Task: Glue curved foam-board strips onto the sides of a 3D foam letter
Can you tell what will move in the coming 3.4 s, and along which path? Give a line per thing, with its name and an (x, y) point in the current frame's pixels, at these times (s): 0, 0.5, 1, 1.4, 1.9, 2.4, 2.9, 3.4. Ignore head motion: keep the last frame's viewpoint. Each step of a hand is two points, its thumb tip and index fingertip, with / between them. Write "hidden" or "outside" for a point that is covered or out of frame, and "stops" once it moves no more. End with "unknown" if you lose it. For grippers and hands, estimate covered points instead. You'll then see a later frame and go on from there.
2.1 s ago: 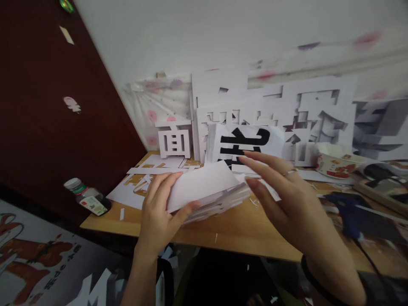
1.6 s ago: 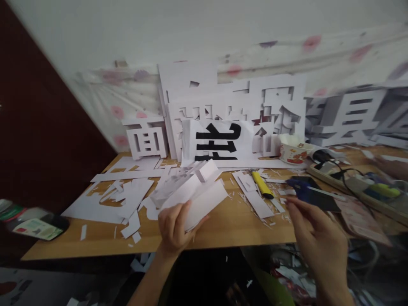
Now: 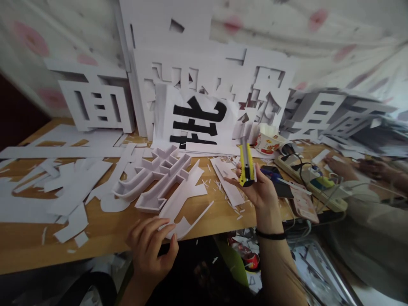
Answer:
white 3D foam letter with curved strip: (167, 187) (159, 186) stops
yellow utility knife: (246, 162) (230, 178) (219, 173) (199, 172) (204, 176) (202, 183) (197, 205) (204, 207)
left hand: (169, 230)/(172, 227) (233, 169)/(232, 173) (222, 160)/(227, 165) (209, 152)/(213, 162) (207, 155)/(226, 163) (196, 164)/(207, 174) (220, 191)/(208, 202) (230, 196)/(218, 219)
right hand: (254, 163)/(242, 165) (239, 175)/(232, 169) (262, 185)/(256, 179) (254, 186)/(249, 181) (255, 165)/(246, 161) (238, 184)/(223, 198) (256, 195)/(239, 204) (257, 205)/(250, 198)

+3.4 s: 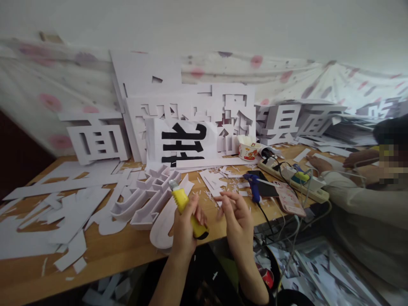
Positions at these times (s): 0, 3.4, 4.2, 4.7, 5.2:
yellow utility knife: (188, 211) (197, 204) (200, 205) (197, 206) (197, 201)
left hand: (201, 194)/(196, 217) (207, 194)/(201, 207) (212, 194)/(208, 203) (207, 194)/(204, 215) (201, 190)/(210, 195)

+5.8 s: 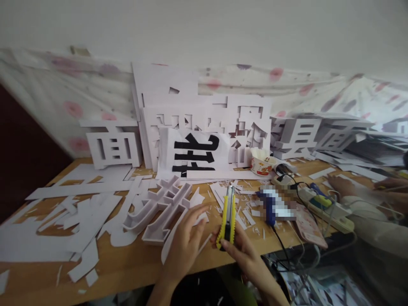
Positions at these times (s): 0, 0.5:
yellow utility knife: (228, 218) (228, 204)
left hand: (206, 220)/(209, 211) (167, 226)/(174, 229)
right hand: (223, 239)/(218, 221) (227, 217)/(223, 207)

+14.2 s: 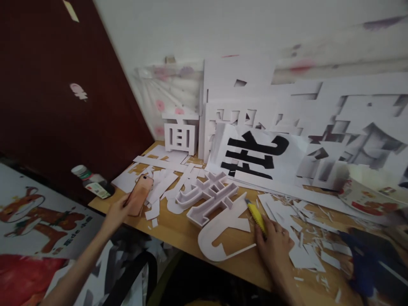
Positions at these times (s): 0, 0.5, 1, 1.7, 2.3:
smartphone with orange back: (139, 196) (147, 192) (148, 189) (147, 190) (145, 196)
left hand: (137, 197)/(137, 191) (146, 197)/(145, 191) (152, 192)/(142, 185) (151, 187)/(140, 185) (131, 217)/(131, 210)

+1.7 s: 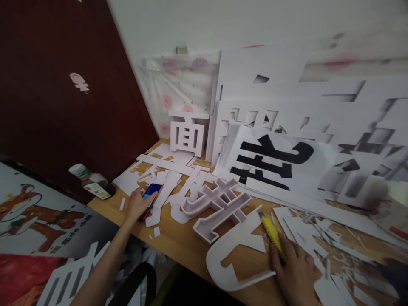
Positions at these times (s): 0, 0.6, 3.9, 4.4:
yellow utility knife: (273, 235) (274, 235) (281, 245) (281, 245)
left hand: (154, 192)/(143, 188) (132, 225)/(132, 217) unknown
right hand: (276, 245)/(278, 235) (276, 245)/(279, 236) outside outside

